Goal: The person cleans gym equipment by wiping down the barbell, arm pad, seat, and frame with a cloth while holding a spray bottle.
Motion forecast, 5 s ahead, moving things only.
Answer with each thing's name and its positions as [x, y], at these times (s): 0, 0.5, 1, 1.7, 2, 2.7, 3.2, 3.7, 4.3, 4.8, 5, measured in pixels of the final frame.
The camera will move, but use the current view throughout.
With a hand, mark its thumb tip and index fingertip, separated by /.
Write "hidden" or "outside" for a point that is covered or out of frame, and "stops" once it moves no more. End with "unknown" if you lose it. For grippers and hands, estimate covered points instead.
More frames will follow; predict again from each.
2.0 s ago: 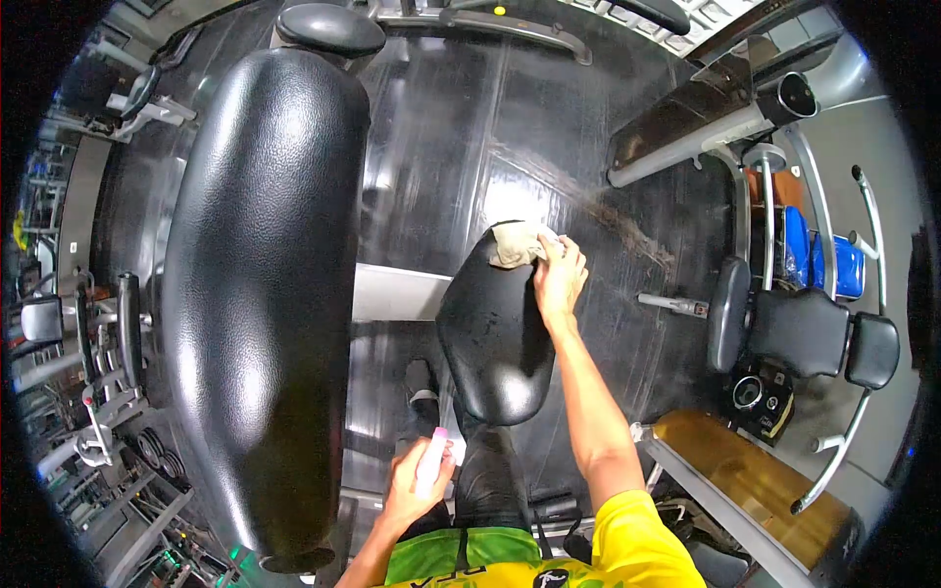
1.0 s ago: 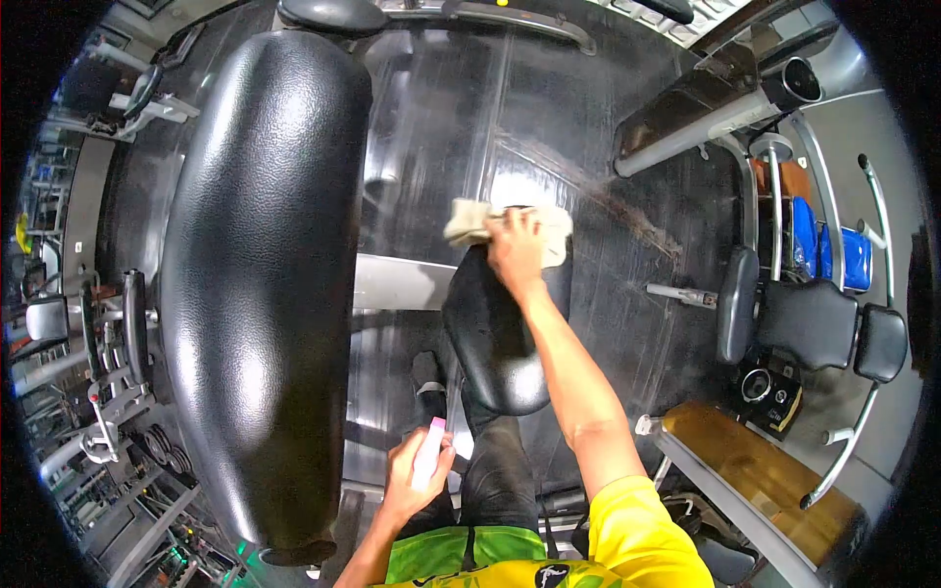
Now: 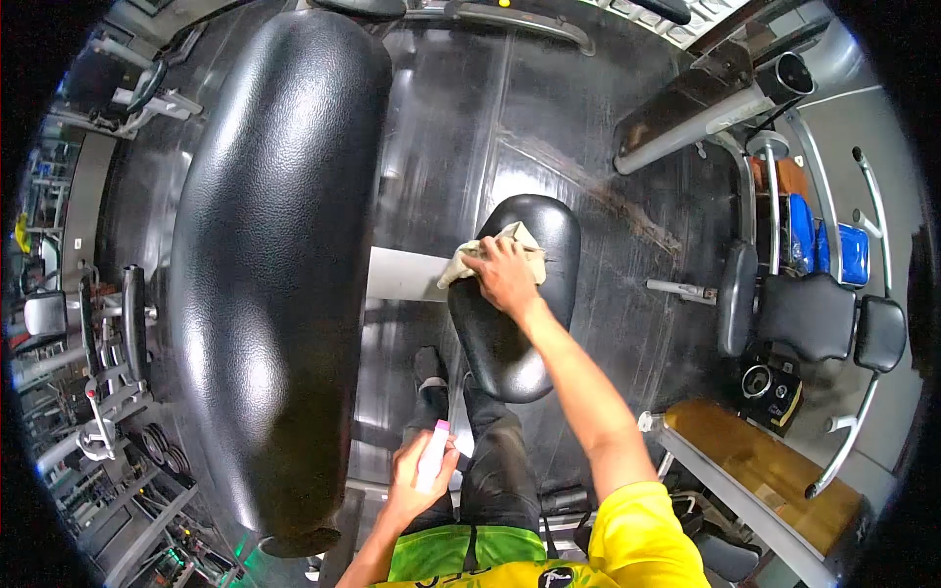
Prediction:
beige cleaning cloth: [497, 257] [565, 251] [494, 258] [533, 269] [465, 301] [505, 308] [541, 334] [478, 332] [508, 419] [529, 342] [527, 378]
clear spray bottle with pink nozzle: [435, 454] [430, 459] [449, 459] [441, 466] [439, 467] [435, 469] [436, 469] [434, 468] [419, 465] stops
left hand: [454, 453]/[449, 442] [447, 457]/[443, 445] [467, 456]/[465, 445] [463, 463]/[462, 449] [461, 466]/[458, 453] [454, 469]/[452, 457] [451, 468]/[449, 456] [450, 468]/[446, 455] [436, 467]/[434, 455] stops
right hand: [487, 274]/[471, 255] [577, 285]/[576, 265] [475, 287]/[463, 266] [544, 297]/[545, 278] [455, 318]/[450, 307] [494, 338]/[485, 319] [561, 347]/[550, 339] [471, 364]/[470, 353] [528, 418]/[518, 404] [545, 384]/[537, 362] [541, 419]/[536, 402]

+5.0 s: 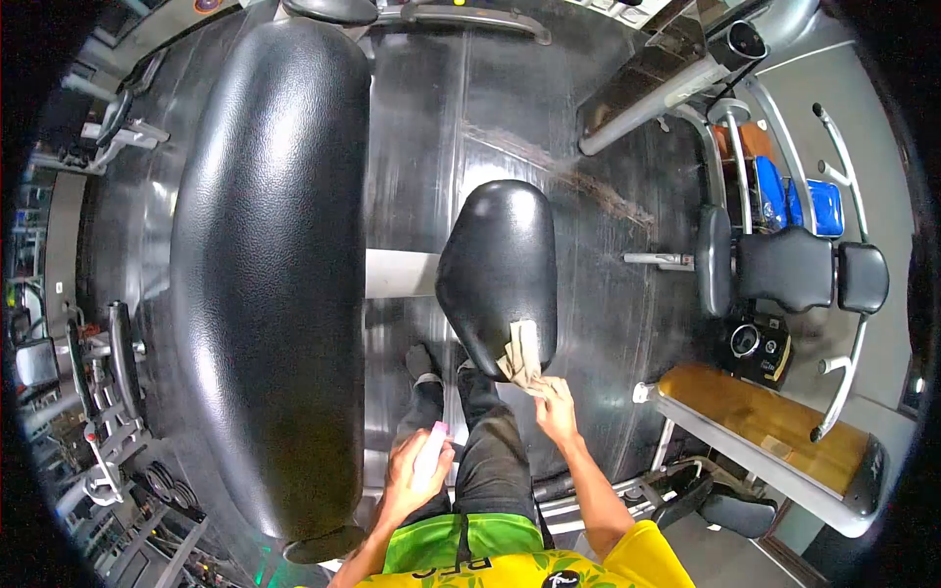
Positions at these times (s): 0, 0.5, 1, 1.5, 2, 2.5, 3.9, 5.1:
beige cleaning cloth: [520, 357] [536, 282] [535, 376] [536, 318] [506, 303] [504, 321] [569, 280] [558, 269]
clear spray bottle with pink nozzle: [432, 453] [439, 456] [431, 454] [431, 454] [435, 452] [445, 448] stops
right hand: [540, 395]/[533, 378] [540, 317]/[534, 300] [551, 378]/[547, 372] [561, 314]/[554, 304] [503, 340]/[518, 287] [529, 352]/[519, 322] [571, 301]/[570, 286] [553, 305]/[556, 283]

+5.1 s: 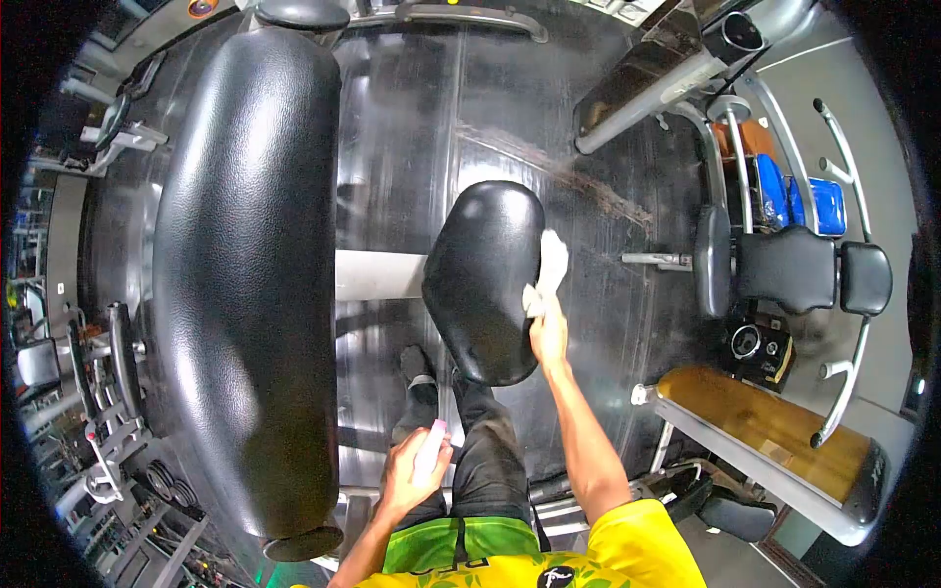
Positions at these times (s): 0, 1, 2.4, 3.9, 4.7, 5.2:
beige cleaning cloth: [547, 270] [395, 351] [482, 295] [432, 296] [465, 294] [421, 292]
clear spray bottle with pink nozzle: [431, 451] [421, 458] [452, 444] [410, 430] [368, 370] [363, 374]
left hand: [447, 449]/[443, 439] [438, 458]/[435, 446] [471, 437]/[466, 427] [428, 426]/[421, 417] [363, 345]/[364, 348] [355, 350]/[350, 349]
right hand: [542, 308]/[546, 285] [418, 358]/[409, 339] [472, 317]/[478, 268] [418, 296]/[411, 289] [482, 295]/[479, 276] [428, 279]/[430, 264]

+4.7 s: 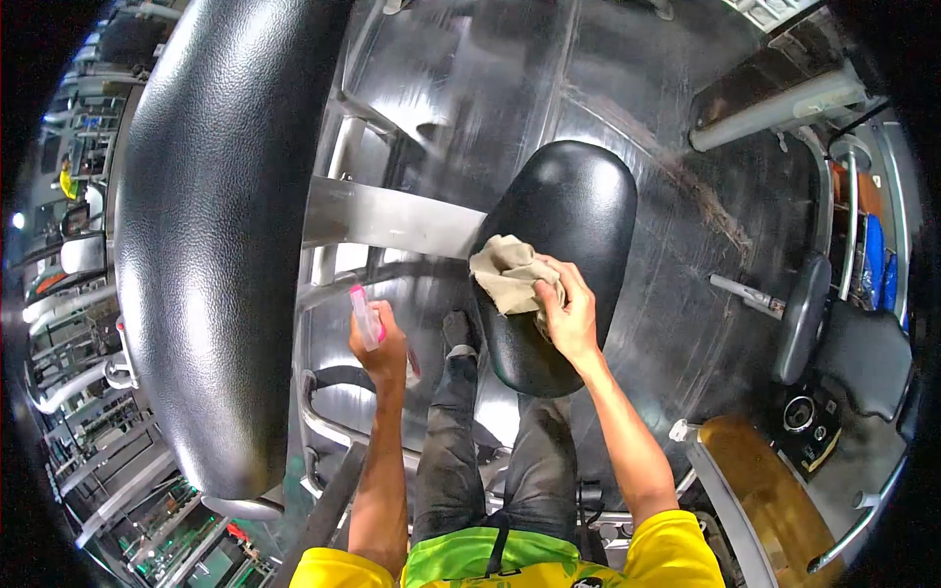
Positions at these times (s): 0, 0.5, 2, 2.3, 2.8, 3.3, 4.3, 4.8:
beige cleaning cloth: [516, 276] [463, 261] [472, 216] [313, 159] [442, 195] [464, 209] [439, 337] [590, 464]
clear spray bottle with pink nozzle: [382, 334] [372, 339] [353, 361] [349, 363] [337, 360] [341, 361] [381, 430] [421, 502]
left hand: [383, 304]/[385, 308] [369, 309]/[365, 306] [352, 344]/[349, 339] [346, 346]/[344, 338] [336, 345]/[330, 338] [342, 346]/[338, 338] [392, 413]/[394, 410] [448, 511]/[454, 497]
right hand: [537, 284]/[539, 258] [473, 247]/[483, 228] [456, 230]/[458, 220] [340, 177]/[337, 154] [432, 211]/[435, 192] [444, 219]/[447, 203] [451, 339]/[459, 325] [622, 472]/[622, 446]

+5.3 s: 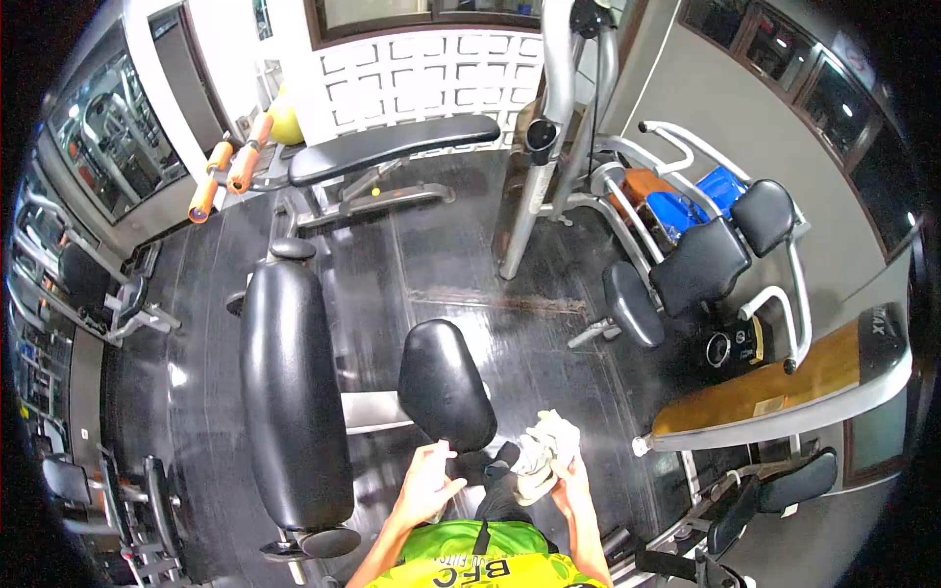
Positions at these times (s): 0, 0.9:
beige cleaning cloth: [543, 453] [623, 379]
clear spray bottle with pink nozzle: [435, 469] [533, 394]
left hand: [461, 483]/[450, 445] [552, 395]/[546, 372]
right hand: [557, 459]/[557, 429] [642, 365]/[624, 361]

